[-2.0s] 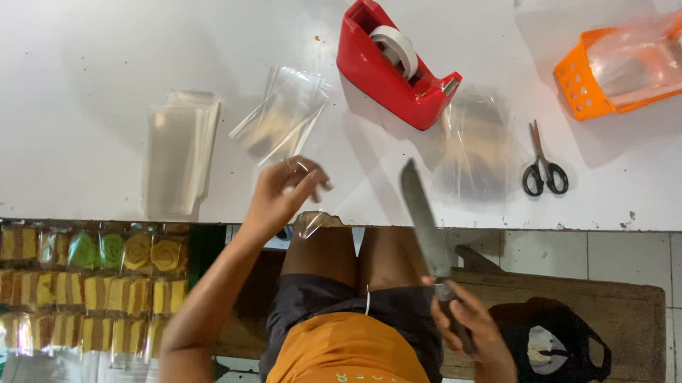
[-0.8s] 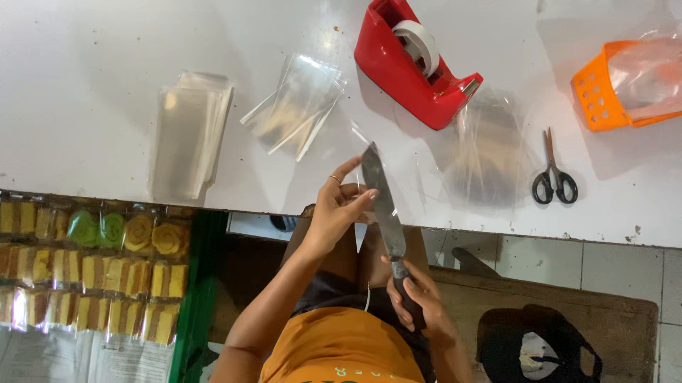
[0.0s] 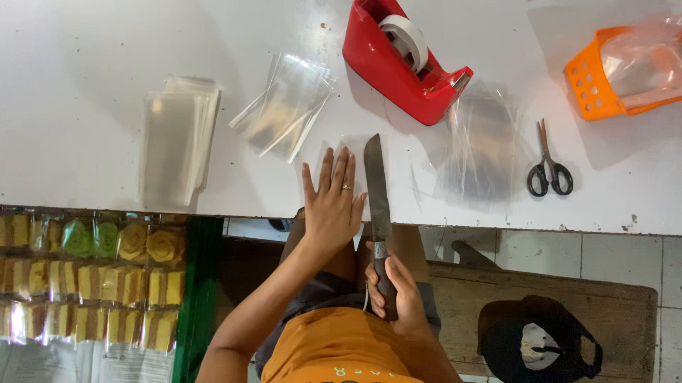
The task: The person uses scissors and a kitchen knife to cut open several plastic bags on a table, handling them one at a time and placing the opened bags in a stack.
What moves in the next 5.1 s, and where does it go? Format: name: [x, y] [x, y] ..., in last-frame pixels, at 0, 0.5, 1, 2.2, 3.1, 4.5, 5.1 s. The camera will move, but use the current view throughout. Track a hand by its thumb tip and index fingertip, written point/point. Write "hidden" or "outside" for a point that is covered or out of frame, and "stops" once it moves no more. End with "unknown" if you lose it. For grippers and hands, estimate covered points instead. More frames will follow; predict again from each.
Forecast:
kitchen knife with dark handle: [380, 223] [387, 224] [402, 219] [559, 276] [538, 266] [386, 261] [385, 222]
clear plastic bag: [360, 189] [361, 186] [361, 187] [368, 182] [484, 140] stops
clear plastic bag: hidden hidden hidden [290, 109] [290, 109] [325, 148] [369, 182]
left hand: [363, 191]/[353, 155] [376, 187]/[368, 147] [380, 195]/[371, 153] [371, 229]/[383, 178] [493, 132]/[530, 101] [334, 142]/[315, 121] [357, 220]/[336, 179]
right hand: [387, 260]/[368, 243] [398, 266]/[377, 257] [414, 253]/[393, 243] [551, 325]/[522, 307] [511, 302]/[499, 279] [392, 304]/[382, 288] [390, 268]/[375, 254]

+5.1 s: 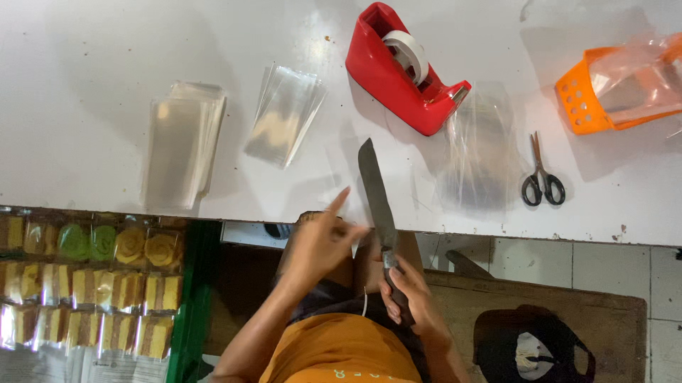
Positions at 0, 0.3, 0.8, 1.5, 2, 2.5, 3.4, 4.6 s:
kitchen knife with dark handle: [386, 229] [374, 234] [374, 236] [391, 229] [413, 244] [427, 264] [383, 278] [393, 235]
clear plastic bag: [371, 189] [360, 194] [357, 193] [351, 195] [349, 194] [350, 181] [327, 154] [368, 196]
left hand: [359, 225]/[339, 185] [367, 192]/[357, 156] [367, 194]/[358, 156] [364, 210]/[369, 170] [362, 228]/[358, 187] [332, 206]/[336, 179] [315, 152]/[305, 147] [354, 212]/[339, 179]
right hand: [391, 274]/[376, 260] [378, 267]/[361, 261] [383, 271]/[365, 261] [403, 262]/[382, 255] [426, 281]/[406, 268] [438, 305]/[415, 289] [407, 315]/[385, 299] [404, 279]/[383, 263]

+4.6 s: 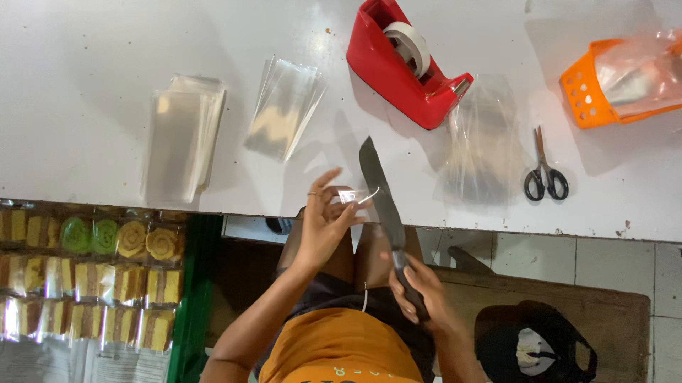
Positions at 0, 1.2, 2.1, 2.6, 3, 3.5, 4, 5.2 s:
kitchen knife with dark handle: [393, 229] [374, 213] [440, 212] [475, 233] [535, 259] [525, 253] [489, 232] [403, 223]
clear plastic bag: [368, 189] [346, 177] [349, 187] [363, 210] [500, 148] [480, 143] stops
clear plastic bag: hidden hidden hidden [288, 111] [288, 111] [288, 111] [275, 104] [309, 133]
left hand: [354, 206]/[339, 172] [363, 187]/[352, 149] [369, 206]/[362, 160] [346, 216]/[359, 217] [498, 122]/[514, 119] [501, 104]/[531, 76] [264, 115]/[256, 128] [294, 151]/[302, 156]
right hand: [404, 273]/[383, 257] [389, 245]/[367, 237] [447, 249]/[425, 233] [481, 280]/[458, 254] [525, 301]/[503, 275] [514, 294]/[495, 268] [480, 282]/[462, 254] [401, 269]/[391, 244]

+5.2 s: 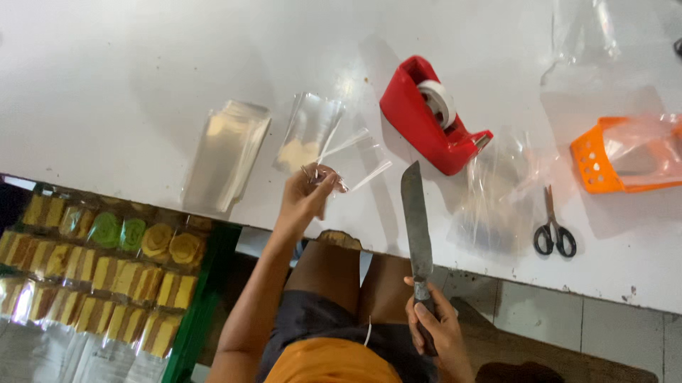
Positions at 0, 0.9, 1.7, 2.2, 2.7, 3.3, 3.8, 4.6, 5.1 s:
kitchen knife with dark handle: [421, 257] [400, 283] [394, 252] [385, 254] [395, 257] [400, 263] [409, 263] [430, 275] [380, 294]
clear plastic bag: [352, 162] [343, 165] [379, 214] [374, 217] [371, 217] [371, 221] [371, 223] [376, 189] [361, 166]
left hand: [334, 176]/[339, 181] [355, 167]/[343, 151] [372, 249]/[369, 215] [378, 218]/[376, 185] [381, 220]/[379, 186] [381, 234]/[390, 200] [386, 237]/[387, 197] [368, 199]/[357, 153] [365, 171]/[343, 146]
right hand: [416, 302]/[408, 276] [402, 329]/[394, 305] [393, 294]/[383, 278] [387, 289]/[370, 276] [404, 296]/[386, 281] [407, 303]/[390, 285] [415, 301]/[398, 283] [434, 323]/[416, 297] [397, 339]/[380, 319]

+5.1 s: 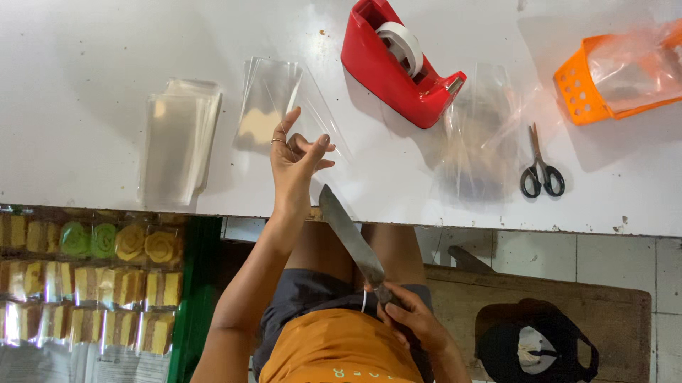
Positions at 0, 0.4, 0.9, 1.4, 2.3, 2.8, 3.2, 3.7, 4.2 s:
kitchen knife with dark handle: [365, 262] [371, 253] [373, 234] [370, 235] [375, 230] [382, 227] [396, 231] [397, 224] [558, 219]
clear plastic bag: [320, 133] [343, 158] [335, 179] [336, 183] [333, 180] [336, 186] [336, 194] [339, 193] [476, 137]
left hand: [325, 138]/[299, 112] [322, 151]/[301, 127] [329, 193]/[309, 183] [358, 189]/[339, 152] [354, 188]/[334, 147] [355, 198]/[347, 155] [354, 204]/[352, 162] [355, 212]/[356, 166] [338, 258]/[336, 184]
right hand: [386, 304]/[369, 287] [388, 296]/[370, 275] [384, 275]/[367, 257] [380, 272]/[362, 260] [392, 264]/[371, 255] [397, 261]/[377, 250] [413, 266]/[392, 253] [417, 260]/[396, 246] [533, 285]/[515, 251]

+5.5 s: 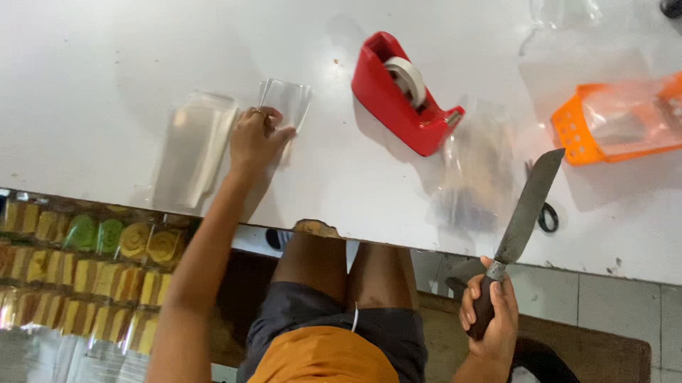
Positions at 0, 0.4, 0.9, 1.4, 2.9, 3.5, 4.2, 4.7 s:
kitchen knife with dark handle: [513, 243] [483, 228] [402, 242] [395, 288] [377, 274] [370, 239] [381, 247] [394, 250]
clear plastic bag: [283, 119] [282, 117] [321, 171] [323, 182] [341, 203] [350, 200] [352, 197] [356, 205]
left hand: [287, 124]/[282, 118] [285, 127]/[283, 136] [315, 184]/[319, 177] [319, 164]/[315, 190] [342, 192]/[338, 211] [364, 205]/[356, 167] [377, 210]/[369, 169] [376, 225]/[381, 183]
right hand: [495, 284]/[485, 259] [465, 273]/[458, 248] [404, 292]/[395, 266] [401, 333]/[390, 311] [386, 322]/[375, 298] [370, 276]/[358, 270] [385, 282]/[373, 280] [400, 283]/[386, 281]

